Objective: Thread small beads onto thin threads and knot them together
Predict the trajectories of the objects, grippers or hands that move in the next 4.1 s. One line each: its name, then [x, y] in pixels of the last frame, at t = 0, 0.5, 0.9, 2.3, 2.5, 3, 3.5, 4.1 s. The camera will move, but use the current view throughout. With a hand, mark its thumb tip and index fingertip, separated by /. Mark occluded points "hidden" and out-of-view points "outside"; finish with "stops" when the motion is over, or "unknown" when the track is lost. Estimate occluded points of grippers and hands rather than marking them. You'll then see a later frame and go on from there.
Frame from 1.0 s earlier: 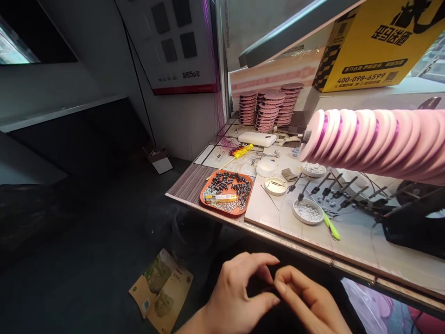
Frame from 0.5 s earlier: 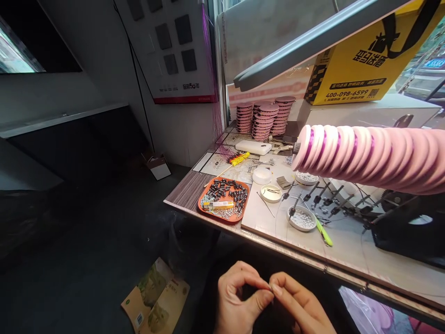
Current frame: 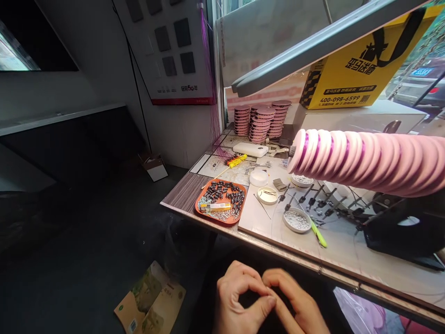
thin purple thread: [274, 296] [295, 294] [292, 291] [277, 281] [275, 282] [276, 282] [276, 282] [261, 271]
left hand: [275, 295]/[273, 300] [271, 276]/[275, 276] [270, 275]/[273, 278] [277, 279]/[278, 288] [276, 282]/[275, 292] [274, 283]/[274, 298] [276, 284]/[277, 300] [263, 254]/[259, 263]
right hand: [272, 291]/[268, 294] [300, 217]/[296, 224] [297, 215]/[295, 222] [278, 279]/[279, 283] [279, 281]/[278, 286] [278, 281]/[280, 289] unknown

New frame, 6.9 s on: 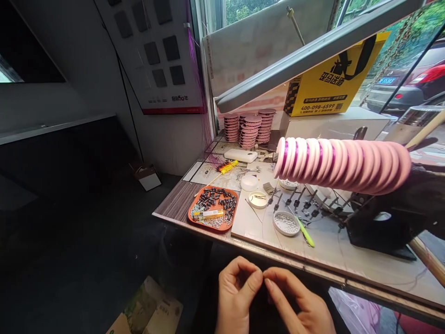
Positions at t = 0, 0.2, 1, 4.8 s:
thin purple thread: [263, 276] [264, 277] [261, 291] [257, 288]
left hand: [263, 272]/[260, 279] [264, 275]/[260, 282] [259, 277]/[258, 301] [251, 286]/[253, 289]

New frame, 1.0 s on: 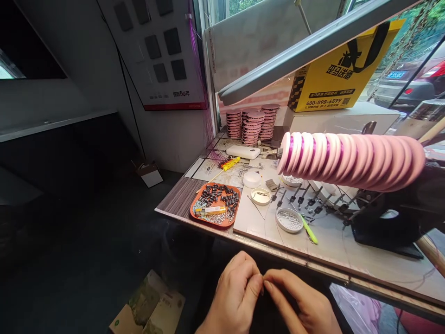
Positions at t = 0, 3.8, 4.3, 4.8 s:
left hand: [261, 272]/[260, 295] [253, 281]/[255, 284] [257, 286]/[258, 293] [253, 284]/[256, 296]
right hand: [270, 286]/[263, 289] [268, 285]/[264, 293] [264, 286]/[263, 294] [265, 289]/[267, 302]

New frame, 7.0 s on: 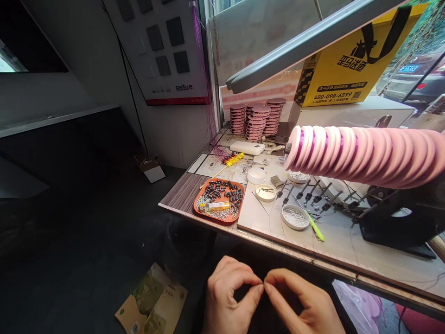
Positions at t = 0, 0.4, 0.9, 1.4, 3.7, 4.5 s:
thin purple thread: [264, 283] [263, 284] [261, 285] [261, 285] [262, 285] [259, 272]
left hand: [257, 282]/[263, 290] [255, 281]/[260, 293] [252, 282]/[258, 297] [250, 281]/[258, 297] [253, 284]/[258, 291] [253, 271]/[258, 272]
right hand: [268, 283]/[266, 292] [271, 284]/[268, 294] [269, 287]/[267, 294] [269, 285]/[264, 294] [289, 267]/[285, 271] [289, 211]/[291, 219]

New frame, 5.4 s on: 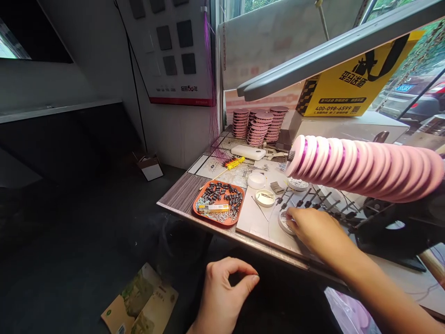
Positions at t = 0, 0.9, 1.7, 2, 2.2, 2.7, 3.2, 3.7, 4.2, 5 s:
thin purple thread: [260, 277] [288, 223] [276, 264] [272, 268] [270, 269] [270, 270] stops
small white bead: hidden [293, 223] [278, 263] [273, 267] [271, 268] [272, 269] hidden hidden hidden hidden
left hand: [254, 275]/[260, 278] [284, 225]/[289, 224] [271, 262]/[275, 270] [266, 268]/[270, 277] [267, 267]/[269, 277] [268, 268]/[270, 277] [263, 268]/[268, 284] [266, 271]/[268, 283] stops
right hand: [293, 220]/[292, 226] [292, 223]/[294, 236] [281, 264]/[279, 273] [276, 266]/[272, 276] [274, 268]/[274, 278] [274, 268]/[277, 282] [270, 266]/[273, 281] [271, 266]/[275, 280] stops

